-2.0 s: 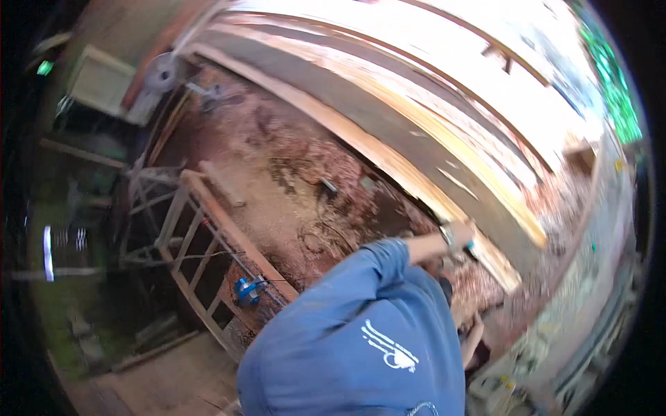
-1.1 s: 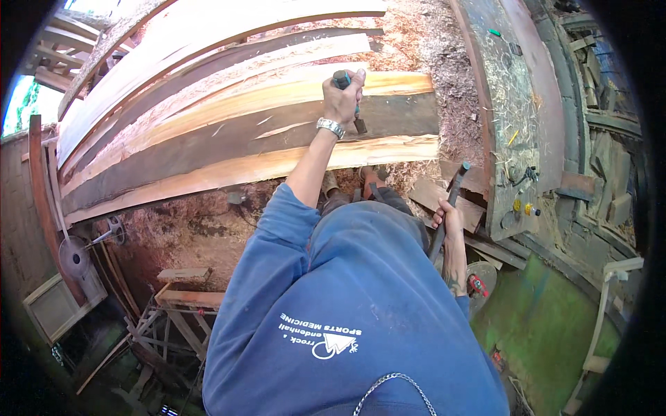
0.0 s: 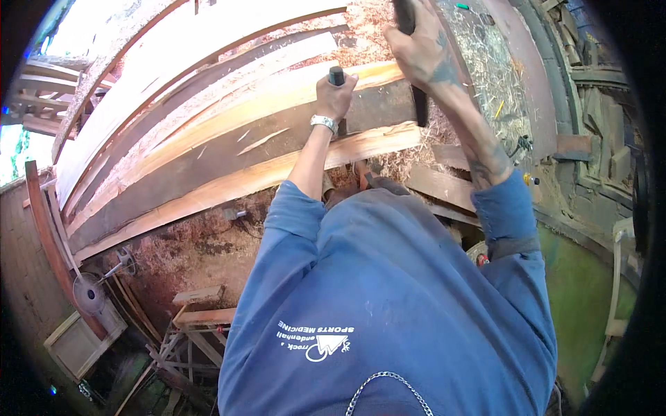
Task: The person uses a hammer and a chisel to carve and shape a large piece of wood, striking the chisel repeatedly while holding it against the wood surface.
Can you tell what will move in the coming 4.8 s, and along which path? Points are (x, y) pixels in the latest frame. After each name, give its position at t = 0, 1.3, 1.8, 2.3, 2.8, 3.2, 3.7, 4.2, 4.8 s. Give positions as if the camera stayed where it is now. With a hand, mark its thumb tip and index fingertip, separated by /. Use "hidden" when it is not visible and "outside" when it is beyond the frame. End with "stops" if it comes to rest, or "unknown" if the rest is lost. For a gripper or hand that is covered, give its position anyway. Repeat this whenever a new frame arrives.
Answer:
chisel with blue and black handle: (338, 97) (340, 157) (355, 181) (289, 218) (162, 235) (151, 190) (158, 182) (165, 171) (161, 183)
black claw hammer: (412, 47) (442, 190) (417, 204) (408, 172) (321, 185) (285, 232) (251, 215) (135, 111) (113, 206)
left hand: (354, 77)/(350, 85) (347, 141)/(344, 146) (366, 196)/(373, 188) (304, 217)/(296, 204) (159, 225)/(163, 225) (150, 176)/(153, 184) (160, 165)/(162, 172) (168, 166)/(170, 171) (144, 167)/(146, 173)
right hand: (387, 33)/(391, 24) (431, 191)/(434, 193) (404, 214)/(411, 210) (394, 176)/(400, 173) (311, 194)/(320, 183) (283, 245)/(292, 232) (239, 222)/(251, 213) (125, 109)/(133, 102) (108, 202)/(116, 202)

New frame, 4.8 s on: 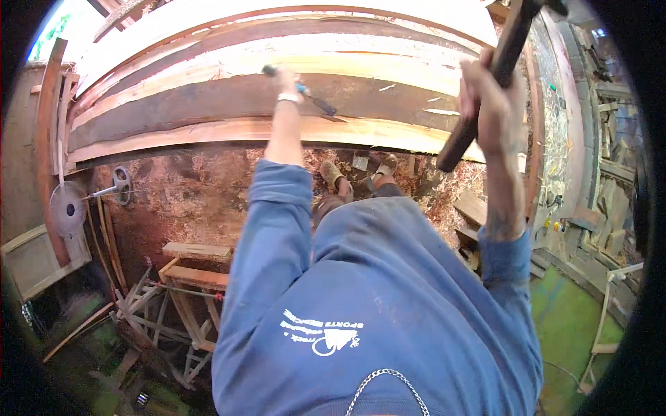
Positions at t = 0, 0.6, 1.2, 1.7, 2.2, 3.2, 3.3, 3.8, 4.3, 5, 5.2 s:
chisel with blue and black handle: (300, 89) (317, 79) (320, 76) (321, 88) (319, 83) (371, 77) (372, 78) (346, 81) (351, 78) (372, 87) (381, 86)
black claw hammer: (497, 78) (445, 174) (479, 81) (380, 103) (435, 172) (548, 73) (461, 96) (452, 165) (447, 217) (463, 194) (475, 178)
left hand: (289, 60)/(289, 68) (330, 56)/(324, 62) (337, 65)/(333, 77) (328, 66)/(327, 73) (320, 54)/(314, 64) (388, 73)/(381, 78) (388, 75)/(381, 76) (346, 45)/(346, 54) (350, 45)/(346, 55) (384, 60)/(377, 68) (395, 69)/(389, 78)
right hand: (466, 61)/(474, 72) (428, 171)/(436, 167) (468, 41)/(469, 49) (381, 111)/(382, 97) (422, 170)/(429, 166) (555, 55)/(561, 70) (447, 78)/(451, 80) (445, 168)/(450, 159) (437, 215)/(441, 213) (448, 191)/(455, 189) (460, 171)/(466, 169)

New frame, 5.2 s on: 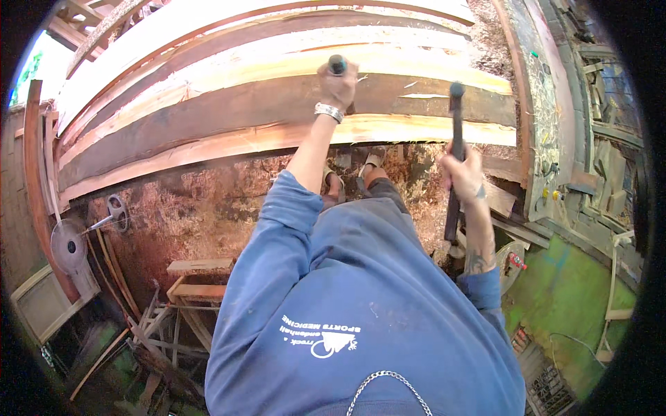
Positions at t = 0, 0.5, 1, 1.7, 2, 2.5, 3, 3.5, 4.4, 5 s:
chisel with blue and black handle: (341, 80) (348, 100) (305, 106) (286, 210) (275, 245) (319, 266) (298, 257) (323, 267) (327, 286) (269, 276)
black claw hammer: (457, 158) (398, 113) (434, 187) (424, 124) (416, 121) stops
short pointed wood splinter: hidden hidden hidden hidden hidden hidden hidden (327, 110) (342, 82) (344, 89)
left hand: (352, 58)/(348, 69) (362, 83)/(367, 77) (312, 102)/(309, 103) (287, 213)/(283, 211) (283, 243)/(278, 244) (321, 256)/(320, 263) (303, 245)/(301, 244) (324, 259)/(320, 259) (307, 272)/(309, 271) (258, 259)/(259, 259)
right hand: (440, 154)/(446, 150) (406, 121)/(406, 107) (423, 186)/(430, 180) (398, 114)/(401, 104) (307, 130)/(296, 116) (298, 130)/(288, 118) (334, 135)/(326, 125) (327, 115)/(328, 108) (346, 95)/(353, 88) (348, 102)/(354, 96)

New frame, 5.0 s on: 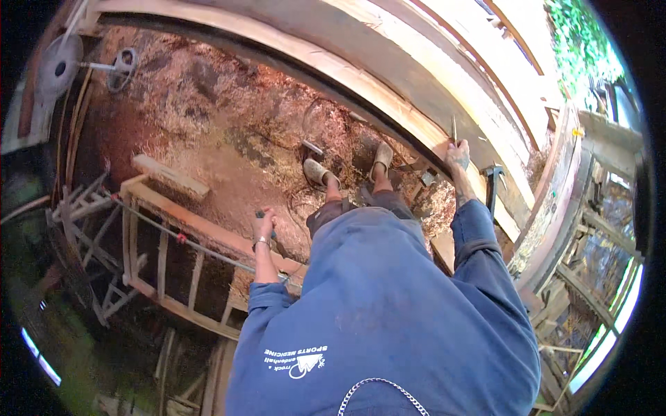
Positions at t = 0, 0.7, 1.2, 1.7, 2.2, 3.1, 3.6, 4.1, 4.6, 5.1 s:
chisel with blue and black handle: (271, 231) (272, 193) (254, 192) (191, 133) (193, 135) (212, 133) (213, 131) (195, 101) (178, 28) (151, 35)
long dark strip of bark: hidden (337, 62) (301, 40) (275, 45) (325, 60) (387, 11) stops
thin wood sliver: hidden hidden hidden hidden hidden hidden (355, 74) (333, 60) (335, 90) (381, 141)
left hand: (271, 208)/(269, 208) (282, 171)/(280, 172) (269, 179)/(258, 186) (209, 111)/(209, 110) (208, 111)/(208, 112) (225, 108)/(224, 109) (225, 126)/(222, 129) (215, 77)/(214, 78) (195, 6)/(185, 19) (170, 20)/(165, 27)
right hand: (450, 141)/(456, 141) (388, 76)/(390, 69) (356, 79)/(360, 67) (328, 80)/(334, 74) (378, 103)/(385, 115) (349, 67)/(358, 50) (329, 86)/(347, 59) (330, 86)/(339, 63) (339, 91)/(349, 69) (375, 150)/(385, 147)

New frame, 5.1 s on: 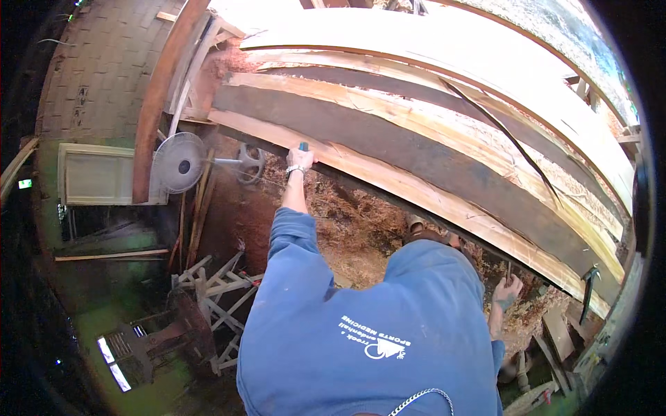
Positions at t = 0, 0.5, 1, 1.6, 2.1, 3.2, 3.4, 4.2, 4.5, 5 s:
chisel with blue and black handle: (303, 158) (325, 161) (312, 150) (300, 149) (316, 159) (448, 187) (509, 190) (522, 191) (526, 192) (522, 198)
black claw hammer: (588, 292) (588, 292) (588, 292) (588, 292) (588, 292) (580, 296) (575, 308) (541, 299) (574, 254) (571, 221)
left hand: (320, 144)/(316, 151) (337, 132)/(335, 142) (323, 142)/(322, 149) (316, 137)/(313, 144) (330, 145)/(329, 149) (444, 164)/(437, 166) (508, 165)/(501, 170) (543, 180)/(533, 184) (544, 182)/(535, 183) (543, 195)/(534, 197)
right hand: (504, 279)/(511, 276) (512, 280)/(518, 278) (485, 315)/(489, 315) (471, 337)/(472, 337) (498, 335)/(499, 335) (575, 296)/(580, 297) (566, 301)/(570, 305) (533, 281)/(531, 283) (574, 224)/(568, 229) (558, 210)/(564, 197)

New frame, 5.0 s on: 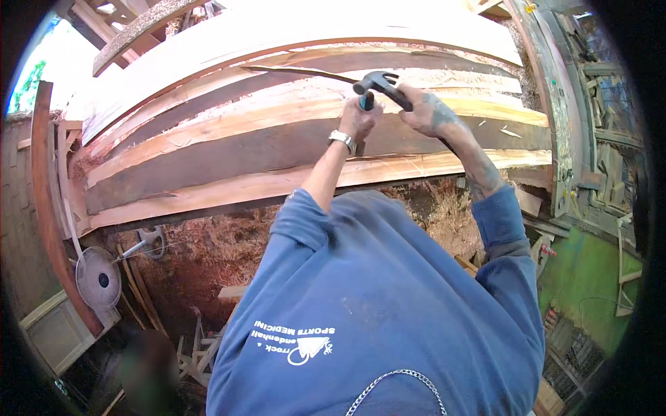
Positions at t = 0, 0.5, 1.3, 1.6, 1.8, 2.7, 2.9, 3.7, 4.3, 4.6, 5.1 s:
chisel with blue and black handle: (363, 121) (361, 124) (354, 124) (348, 126) (345, 108) (346, 114) (353, 114) (349, 127) (351, 124) (350, 121) (362, 137)
black claw hammer: (416, 109) (407, 112) (449, 170) (465, 202) (461, 208) (473, 97) (429, 84) (450, 208) (444, 219) (450, 210) (453, 150)
left hand: (384, 103)/(376, 111) (376, 99)/(368, 109) (369, 97)/(364, 101) (375, 106)/(366, 106) (358, 78)/(350, 85) (361, 99)/(358, 106) (362, 101)/(358, 106) (366, 111)/(357, 112) (366, 103)/(361, 109) (365, 104)/(361, 112) (381, 116)/(378, 120)
right hand: (404, 106)/(404, 89) (403, 95)/(401, 91) (426, 187)/(433, 187) (441, 214)/(447, 216) (440, 214)/(445, 215) (447, 77)/(455, 76) (405, 83)/(408, 80) (430, 207)/(436, 205) (424, 218)/(431, 217) (424, 208)/(432, 208) (413, 132)/(412, 121)

